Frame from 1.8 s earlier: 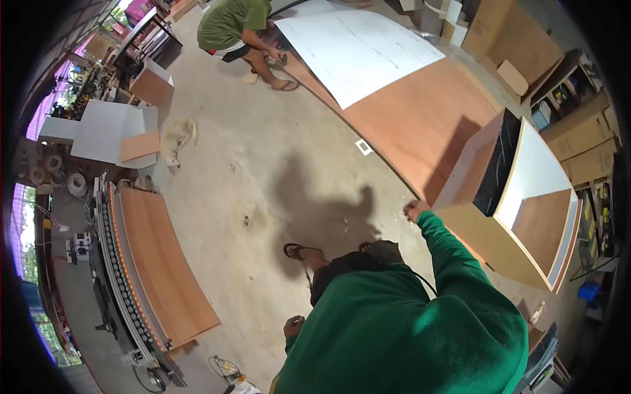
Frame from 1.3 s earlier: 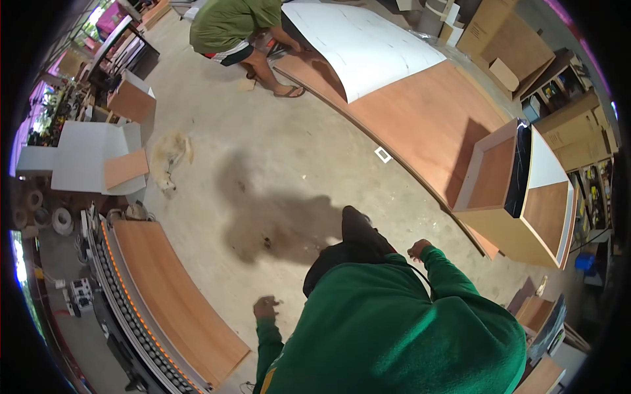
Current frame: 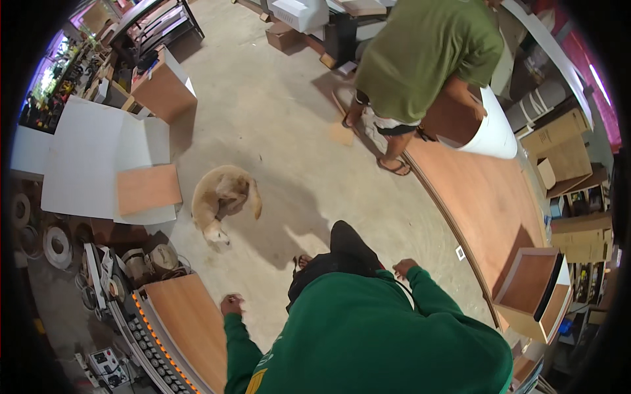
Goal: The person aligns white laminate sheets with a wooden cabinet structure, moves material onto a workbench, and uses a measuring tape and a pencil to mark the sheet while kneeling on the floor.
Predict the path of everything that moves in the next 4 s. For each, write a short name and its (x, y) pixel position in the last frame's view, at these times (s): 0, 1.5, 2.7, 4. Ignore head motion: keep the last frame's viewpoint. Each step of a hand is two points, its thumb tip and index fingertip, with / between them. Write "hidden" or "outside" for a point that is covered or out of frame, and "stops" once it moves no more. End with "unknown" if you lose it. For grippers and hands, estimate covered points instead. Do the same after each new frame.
small white laminate sheet: hidden (393, 41) (393, 41) outside
left hand: (237, 298)/(237, 296) outside outside outside
right hand: (392, 267)/(395, 275) (311, 106)/(311, 109) (377, 54)/(373, 57) outside

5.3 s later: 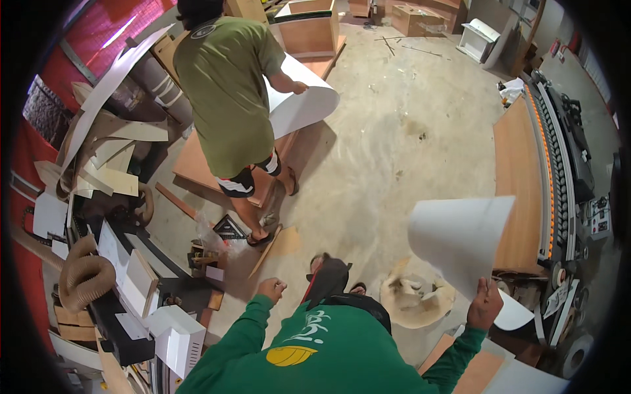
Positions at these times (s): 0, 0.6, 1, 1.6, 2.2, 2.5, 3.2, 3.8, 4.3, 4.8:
small white laminate sheet: (463, 246) (487, 208) (486, 154) (432, 22) outside (384, 8) (347, 11) (319, 13) (312, 19) (312, 20)
left hand: (283, 286)/(282, 288) (330, 164)/(328, 165) (386, 113)/(382, 115) (395, 76)/(388, 77) (354, 2)/(362, 19) (338, 19)/(352, 34) (328, 19)/(329, 24) (308, 17)/(309, 22) stops
right hand: (485, 279)/(483, 282) (534, 211)/(538, 229) (525, 148)/(528, 160) (465, 34)/(464, 38) (411, 14)/(405, 9) (393, 10)/(388, 8) (374, 20)/(371, 19) (346, 20)/(347, 20) (341, 28)/(344, 29) (339, 29)/(342, 30)

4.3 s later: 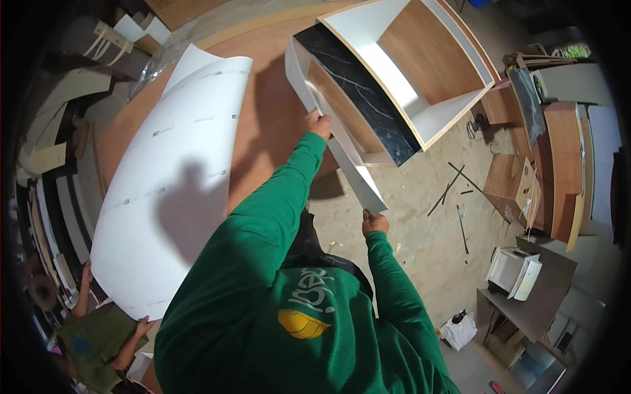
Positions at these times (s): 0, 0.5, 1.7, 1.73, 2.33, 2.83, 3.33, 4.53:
small white laminate sheet: (335, 146) (335, 139) (407, 262) (411, 271) (481, 254) (552, 322) (489, 379) (451, 353)
left hand: (327, 115)/(329, 108) (334, 117)/(335, 106) (342, 245)/(341, 241) (335, 252)/(335, 249) (376, 277)/(380, 270) (470, 336)/(477, 330) (457, 372)/(454, 349) (401, 310)/(389, 310)
right hand: (364, 211)/(367, 213) (356, 208)/(369, 200) (456, 290)/(455, 285) (457, 294)/(456, 290) (508, 370)/(510, 356) outside outside outside/(485, 384)

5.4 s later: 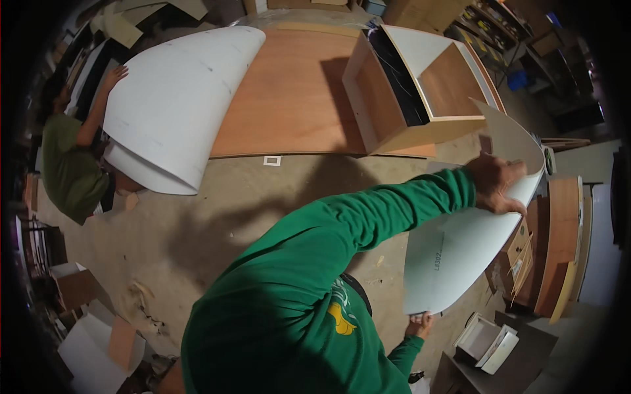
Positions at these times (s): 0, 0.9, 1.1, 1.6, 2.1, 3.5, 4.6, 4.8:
small white laminate sheet: (463, 236) (493, 270) (484, 311) (540, 227) (516, 229) (479, 192) (403, 133) (401, 143)
left hand: (518, 215)/(513, 179) (436, 228)/(445, 187) (449, 246)/(462, 229) (495, 213)/(494, 193) (480, 208)/(477, 195) (485, 200)/(492, 192) (375, 130)/(375, 115) (384, 133)/(384, 119)
right hand: (428, 313)/(429, 310) (497, 291)/(491, 275) (504, 292)/(500, 277) (531, 304)/(530, 302) (544, 277)/(542, 280) (526, 244)/(535, 232) (457, 170)/(455, 166) (463, 178)/(465, 175)

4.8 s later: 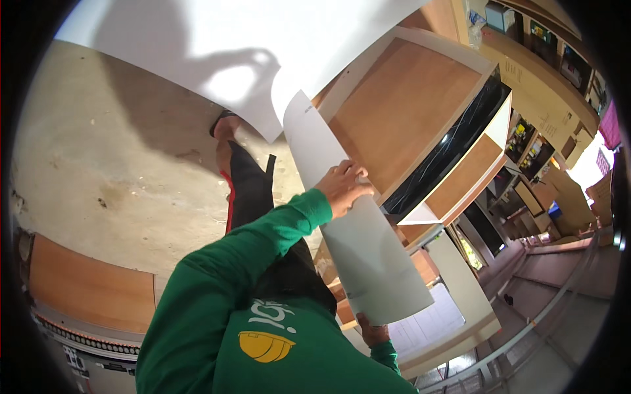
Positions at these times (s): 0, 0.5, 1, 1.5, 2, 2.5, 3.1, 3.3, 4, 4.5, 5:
small white laminate sheet: (350, 222) (340, 263) (358, 243) (343, 276) (343, 333) outside (529, 214) (494, 171) (440, 135) (395, 153) (455, 143)
left hand: (347, 202)/(368, 191) (417, 198)/(411, 176) (404, 188)/(386, 158) (264, 252)/(249, 230) (239, 384)/(224, 360) outside/(222, 359) (395, 219)/(402, 211) (392, 179)/(392, 181) (338, 153)/(340, 150) (351, 146)/(342, 141) (361, 179)/(360, 178)
right hand: (357, 317)/(363, 307) (355, 323)/(360, 319) (363, 303)/(363, 294) (362, 316)/(356, 314) (361, 386)/(363, 382) outside (532, 277)/(532, 282) (510, 244)/(509, 240) (447, 242)/(454, 222) (407, 159)/(432, 95) (552, 135)/(562, 130)

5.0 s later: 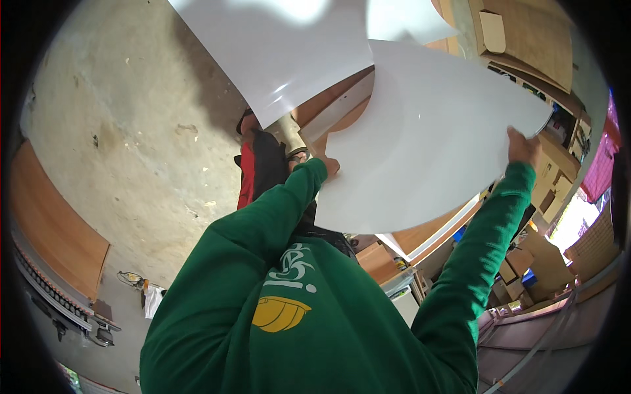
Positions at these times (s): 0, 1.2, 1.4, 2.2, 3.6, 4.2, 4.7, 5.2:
small white laminate sheet: (419, 138) (405, 132) (397, 132) (396, 140) (399, 140) (406, 151) (395, 155) (405, 164)
left hand: (332, 175)/(331, 175) (336, 147)/(339, 155) (343, 156)/(333, 155) (345, 172)/(331, 168) (368, 161)/(355, 161) (369, 158)/(349, 157) (360, 154)/(336, 152) (355, 149)/(333, 147)
right hand: (510, 125)/(523, 125) (508, 92)/(522, 105) (473, 93)/(471, 69) (437, 86)/(454, 78) (430, 93)/(437, 79) (410, 110)/(416, 96) unknown

